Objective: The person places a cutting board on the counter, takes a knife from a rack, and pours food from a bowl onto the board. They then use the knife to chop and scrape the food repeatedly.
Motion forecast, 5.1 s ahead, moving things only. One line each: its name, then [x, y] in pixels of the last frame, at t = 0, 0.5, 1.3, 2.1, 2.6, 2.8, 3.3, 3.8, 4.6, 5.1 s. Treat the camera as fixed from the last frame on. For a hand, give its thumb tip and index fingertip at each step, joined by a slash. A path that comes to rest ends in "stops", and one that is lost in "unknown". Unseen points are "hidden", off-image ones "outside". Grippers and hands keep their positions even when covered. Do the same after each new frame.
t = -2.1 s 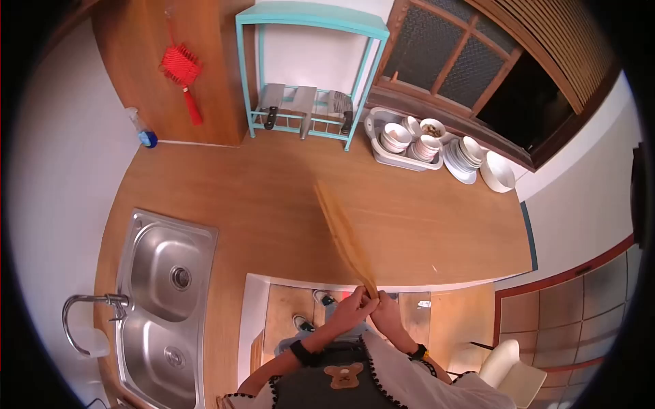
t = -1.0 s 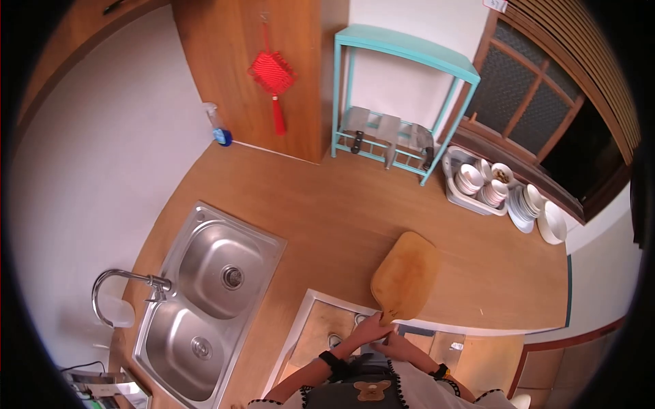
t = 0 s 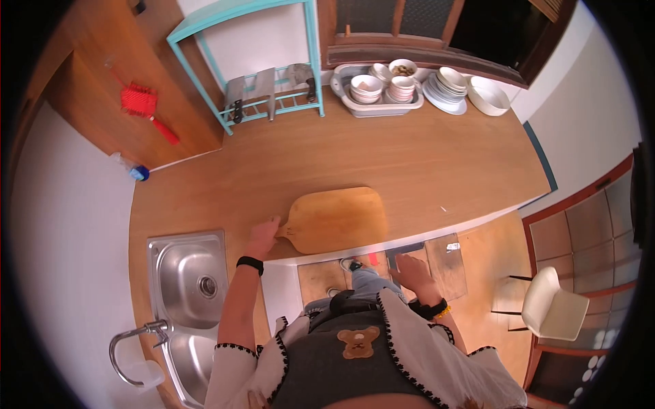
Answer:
steel cleaver with metal handle: [264, 88] [264, 88] [264, 88] [264, 88] [264, 88] [268, 86] [319, 113] [392, 189] [357, 216] [357, 207]
left hand: [277, 239]/[277, 226] [282, 236]/[278, 227] [286, 233]/[281, 223] [309, 320]/[313, 324] [330, 324]/[332, 329] [328, 323]/[332, 326] [317, 323]/[318, 323] [304, 304]/[305, 307] [305, 308]/[303, 308] [347, 215]/[348, 226]
right hand: [388, 271]/[398, 263] [401, 269]/[410, 262] [383, 234]/[395, 200] [333, 177]/[337, 176] [263, 100]/[264, 111] [267, 97]/[271, 106] [343, 151]/[353, 170] [394, 225]/[394, 230] [374, 239]/[385, 247] [380, 227]/[387, 233]

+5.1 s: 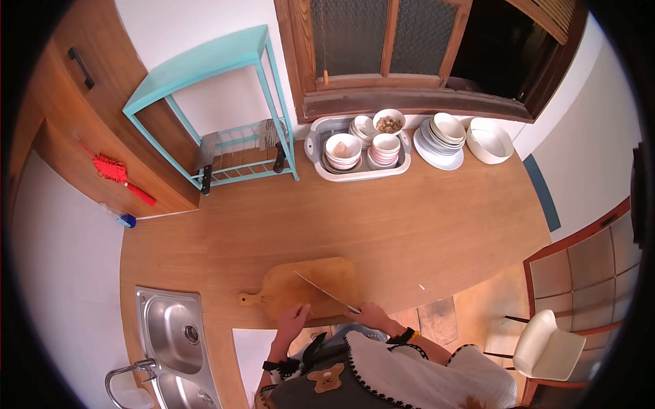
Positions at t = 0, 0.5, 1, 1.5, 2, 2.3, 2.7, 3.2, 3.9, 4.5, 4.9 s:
steel cleaver with metal handle: [323, 290] [338, 280] [400, 278] [405, 283] [367, 264] [336, 276] [345, 277] [348, 275] [360, 277] [398, 297] [392, 281]
small white bowl: [343, 147] [343, 147] [344, 147] [340, 139] [285, 270] [291, 282] [298, 283] [286, 282] [301, 188] [343, 147] [340, 150]
pile of pale grainy food: [341, 149] [341, 149] [341, 149] [340, 141] [283, 268] [289, 283] [310, 289] stops
left hand: [308, 306]/[310, 314] [298, 273]/[296, 276] [331, 151]/[329, 167] [330, 148]/[329, 159] [271, 279]/[276, 285] [283, 293]/[279, 298] [292, 300]/[285, 302] [281, 303]/[275, 304] [286, 200]/[293, 211] [330, 151]/[332, 162] [323, 161]/[327, 171]
right hand: [345, 313]/[355, 314] [356, 306]/[365, 311] [394, 314]/[395, 328] [397, 318]/[398, 331] [379, 298]/[387, 308] [359, 306]/[366, 310] [364, 306]/[372, 308] [368, 303]/[378, 306] [370, 308]/[377, 312] [387, 331]/[388, 343] [387, 319]/[389, 325]

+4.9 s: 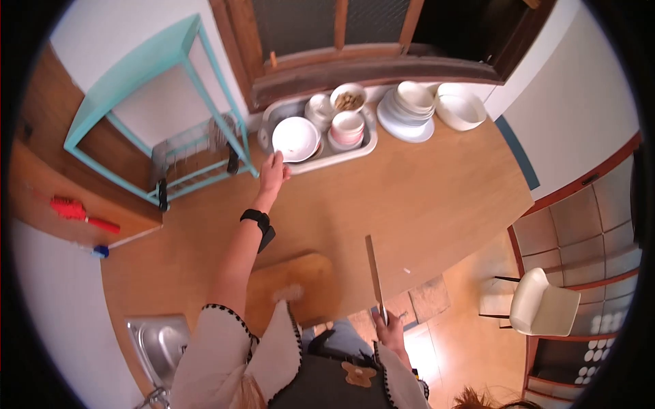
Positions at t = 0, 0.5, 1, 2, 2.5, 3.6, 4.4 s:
steel cleaver with metal handle: [375, 275] [336, 267] [314, 284] [387, 277] [342, 274] [289, 295] [288, 288]
small white bowl: [296, 139] [255, 284] [262, 290] [301, 134] stops
left hand: [279, 154]/[286, 165] [248, 304]/[246, 309] [255, 304]/[253, 308] [288, 142]/[294, 151] [255, 249]/[259, 268] [259, 302]/[258, 299] [259, 294]/[257, 292]
right hand: [375, 314]/[379, 319] [354, 302]/[362, 305] [348, 311]/[357, 309] [390, 313]/[395, 320] [363, 295]/[370, 297] [311, 298]/[327, 291] [313, 285]/[326, 282]

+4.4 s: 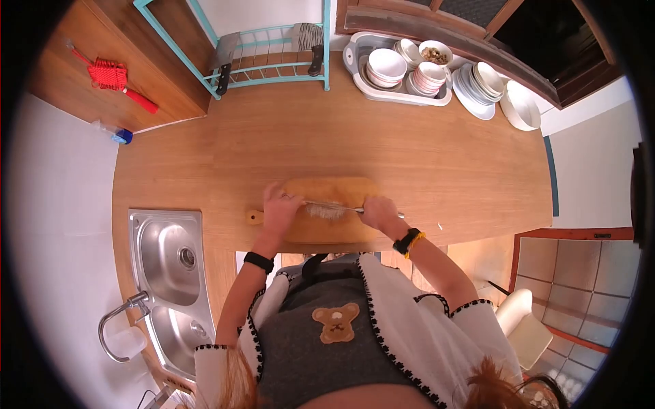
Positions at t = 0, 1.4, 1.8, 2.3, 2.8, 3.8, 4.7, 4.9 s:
right hand: [356, 210]/[369, 211] [357, 225]/[365, 227] [364, 220]/[368, 223] stops

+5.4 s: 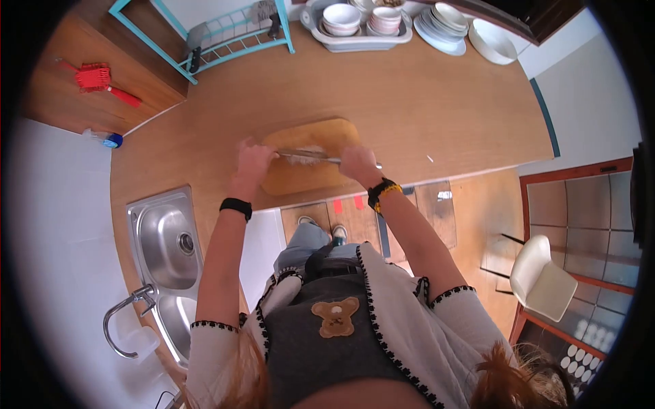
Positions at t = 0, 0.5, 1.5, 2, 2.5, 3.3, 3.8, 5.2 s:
steel cleaver with metal handle: [307, 155] [301, 158] [308, 151] [292, 164] [299, 160] [311, 149] [311, 150] [308, 142]
left hand: [275, 153]/[273, 152] [271, 154]/[269, 153] [272, 148]/[273, 145] [262, 152]/[263, 147] [264, 156]/[265, 152] [282, 154]/[281, 152] [276, 150]/[279, 147] [261, 158]/[259, 149]
right hand: [345, 160]/[347, 162] [332, 169]/[344, 168] [343, 155]/[348, 157] [319, 181]/[330, 183] [335, 169]/[340, 172] [350, 152]/[353, 151] [348, 155]/[354, 157] [320, 183]/[332, 188]

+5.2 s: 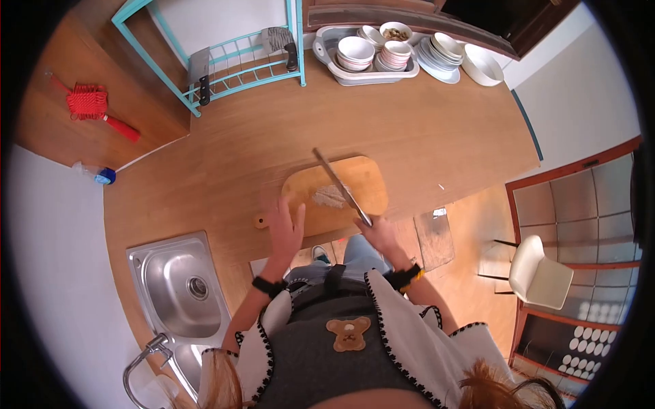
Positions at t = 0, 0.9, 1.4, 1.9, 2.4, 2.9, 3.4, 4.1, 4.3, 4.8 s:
steel cleaver with metal handle: [337, 182] [322, 199] [330, 198] [334, 199] [339, 201] [345, 200] [349, 201] [356, 200] stops
left hand: [303, 204]/[297, 195] [347, 233]/[342, 238] [355, 235]/[348, 242] [358, 237]/[349, 244] [362, 242]/[353, 245] [365, 242]/[354, 245] [367, 242]/[357, 249] [374, 243]/[362, 245] stops
right hand: [354, 223]/[362, 225] [337, 233]/[337, 242] [342, 234]/[342, 243] [345, 237]/[344, 243] [349, 240]/[348, 243] [352, 239]/[351, 240] [354, 239]/[352, 240] [361, 238]/[361, 245] stops

